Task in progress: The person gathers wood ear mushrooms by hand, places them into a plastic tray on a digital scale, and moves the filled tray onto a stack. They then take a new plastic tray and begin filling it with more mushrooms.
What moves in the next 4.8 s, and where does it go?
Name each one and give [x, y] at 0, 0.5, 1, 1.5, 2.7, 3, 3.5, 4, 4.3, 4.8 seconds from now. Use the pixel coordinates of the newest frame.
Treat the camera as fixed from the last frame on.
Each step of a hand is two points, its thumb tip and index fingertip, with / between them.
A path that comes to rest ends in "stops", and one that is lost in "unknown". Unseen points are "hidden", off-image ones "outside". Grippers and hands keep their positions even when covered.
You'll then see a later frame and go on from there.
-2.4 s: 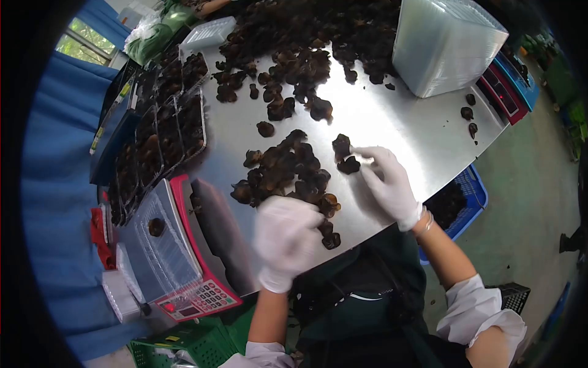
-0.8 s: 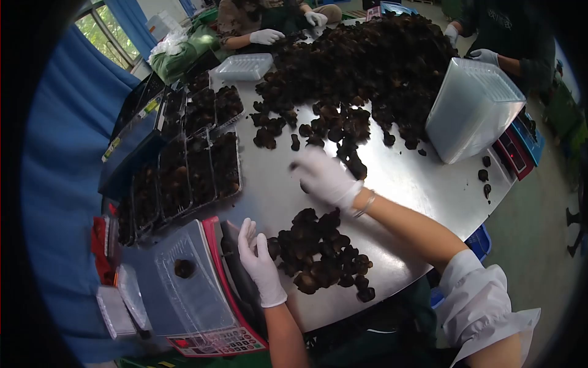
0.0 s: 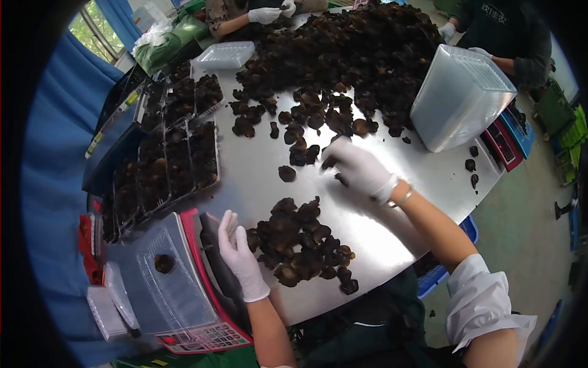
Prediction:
right hand: [335, 171]/[324, 163] [344, 242]/[338, 234] [379, 211]/[374, 208] [478, 215]/[479, 200] [356, 215]/[343, 199] [337, 155]/[339, 134] [371, 172]/[365, 166] [323, 232]/[314, 207] [301, 160]/[295, 141] [297, 154]/[287, 141]

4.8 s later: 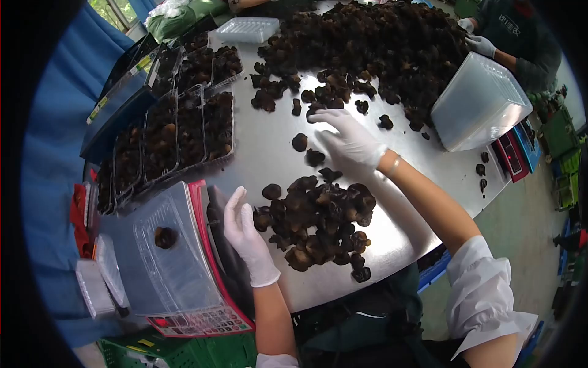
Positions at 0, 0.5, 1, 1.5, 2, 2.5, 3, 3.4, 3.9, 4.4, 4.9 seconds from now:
large handful of wood ear mushrooms: [315, 221] [315, 221] [312, 222] [305, 219] [307, 192] [182, 222] [174, 260] stops
left hand: [245, 205]/[241, 190] [266, 198]/[260, 182] [270, 201]/[264, 178] [320, 261]/[267, 210] [321, 224]/[289, 175] [200, 252]/[140, 217] [194, 308]/[143, 282] [201, 327]/[149, 300] [331, 301]/[329, 292] [329, 296]/[325, 285] [329, 294]/[325, 284]
right hand: [323, 133]/[314, 119] [384, 150]/[379, 139] [319, 198]/[305, 185] [345, 245]/[296, 186] [321, 211]/[300, 183] [193, 259]/[158, 223] [173, 247]/[136, 248] [164, 197]/[153, 195] [284, 236]/[274, 228] [199, 293]/[170, 279] [301, 220]/[288, 214]

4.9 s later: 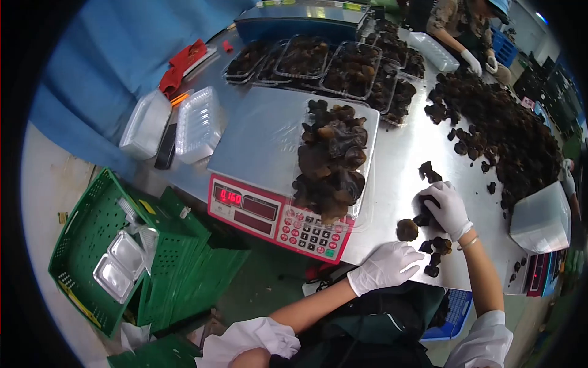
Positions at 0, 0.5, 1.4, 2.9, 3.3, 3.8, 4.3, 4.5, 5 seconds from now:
left hand: [416, 268]/[419, 258] [420, 267]/[424, 257] [418, 268]/[424, 259] [416, 268]/[422, 258] [415, 273]/[422, 260] [413, 273]/[425, 251] [414, 271]/[413, 267] [411, 282]/[416, 275] [227, 133]/[232, 124]
right hand: [429, 204]/[424, 193] [396, 171]/[397, 159] [434, 186]/[431, 182] [403, 193]/[392, 175] [396, 192]/[392, 173] [339, 235]/[333, 204] [390, 206]/[389, 179] [395, 204]/[394, 177] [386, 175]/[390, 174]

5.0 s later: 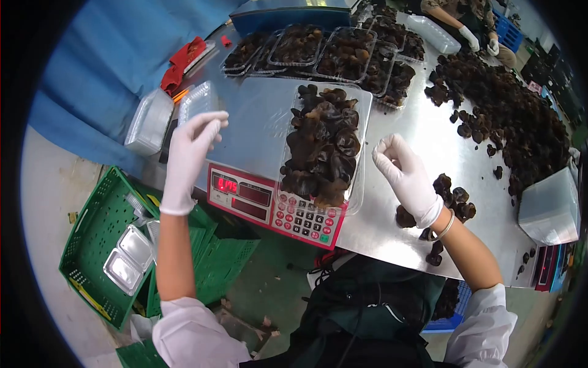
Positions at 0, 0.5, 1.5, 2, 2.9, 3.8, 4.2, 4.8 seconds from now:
clear plastic tray: [322, 148] [322, 146] [316, 46] [309, 46] stops
clear plastic tray: [198, 103] [198, 103] [198, 103] [196, 117] [203, 104] [272, 99] [268, 131] [268, 131]
large handful of wood ear mushrooms: [322, 145] [321, 144] [315, 48] [309, 46] stops
left hand: [215, 123]/[221, 114] [265, 127]/[267, 128] [300, 33]/[301, 35] [201, 88]/[202, 83] [207, 101]/[204, 94] [273, 109]/[270, 103] [406, 230]/[417, 186] [438, 235]/[444, 173]
right hand: [376, 156]/[381, 154] [363, 143]/[371, 153] [341, 38]/[349, 43] [474, 147]/[467, 155] [487, 255]/[478, 254] [477, 233]/[478, 224] [435, 272]/[451, 245] [454, 238]/[478, 194]

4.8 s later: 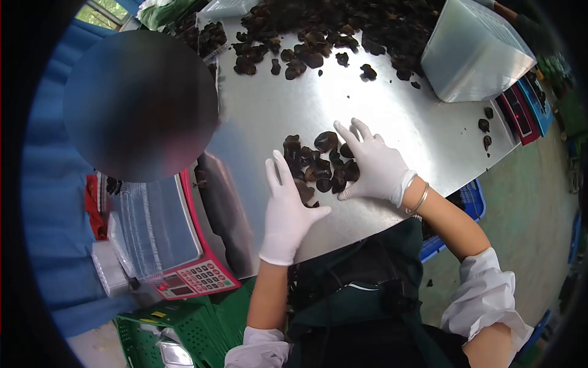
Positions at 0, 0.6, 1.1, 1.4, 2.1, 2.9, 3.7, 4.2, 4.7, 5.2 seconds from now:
clear plastic tray: [143, 230] [143, 230] [143, 230] [143, 230] [143, 230] [164, 219] [159, 218] stops
small handful of wood ear mushrooms: [320, 167] [286, 149] [121, 240] [145, 240] [160, 232] [160, 224] stops
left hand: [325, 206]/[271, 150] [282, 166]/[272, 138] [127, 254]/[110, 238] [154, 269]/[128, 244] [278, 245]/[275, 233] [283, 241]/[281, 233] [283, 239]/[282, 231] [317, 228]/[290, 196] [320, 211]/[294, 174] [315, 163]/[294, 129]
right hand: [348, 195]/[341, 126] [288, 168]/[274, 130] [126, 239]/[103, 230] [156, 230]/[138, 224] [294, 194]/[276, 184] [158, 181]/[146, 173] [408, 176]/[429, 155] [347, 173]/[349, 133] [386, 25]/[401, 20] [336, 38]/[345, 23]

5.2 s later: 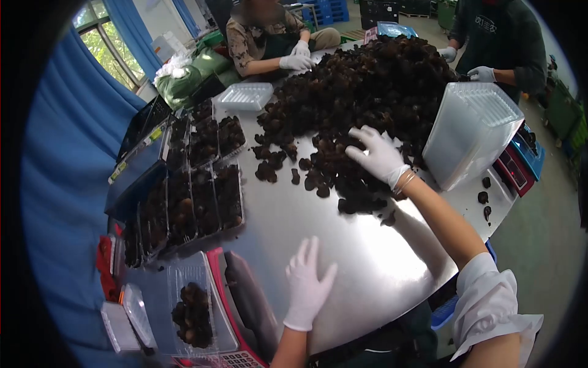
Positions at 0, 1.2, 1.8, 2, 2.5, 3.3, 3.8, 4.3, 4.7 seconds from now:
dark wood ear mushroom piece: hidden [344, 287] [480, 276] hidden hidden hidden hidden hidden hidden
left hand: [339, 270]/[318, 242] [317, 257]/[317, 244] [319, 258]/[317, 244] [335, 266]/[336, 245] [315, 254]/[314, 241] [309, 253]/[309, 242] [317, 253]/[317, 242] [308, 250]/[312, 243] [306, 252]/[311, 244]
right hand: [350, 152]/[356, 132] [366, 286]/[362, 267] [499, 266]/[502, 254] [412, 277]/[412, 262] [365, 243]/[358, 234] [350, 250]/[350, 243] [429, 269]/[420, 255] [380, 251]/[377, 241] [372, 217]/[371, 206]

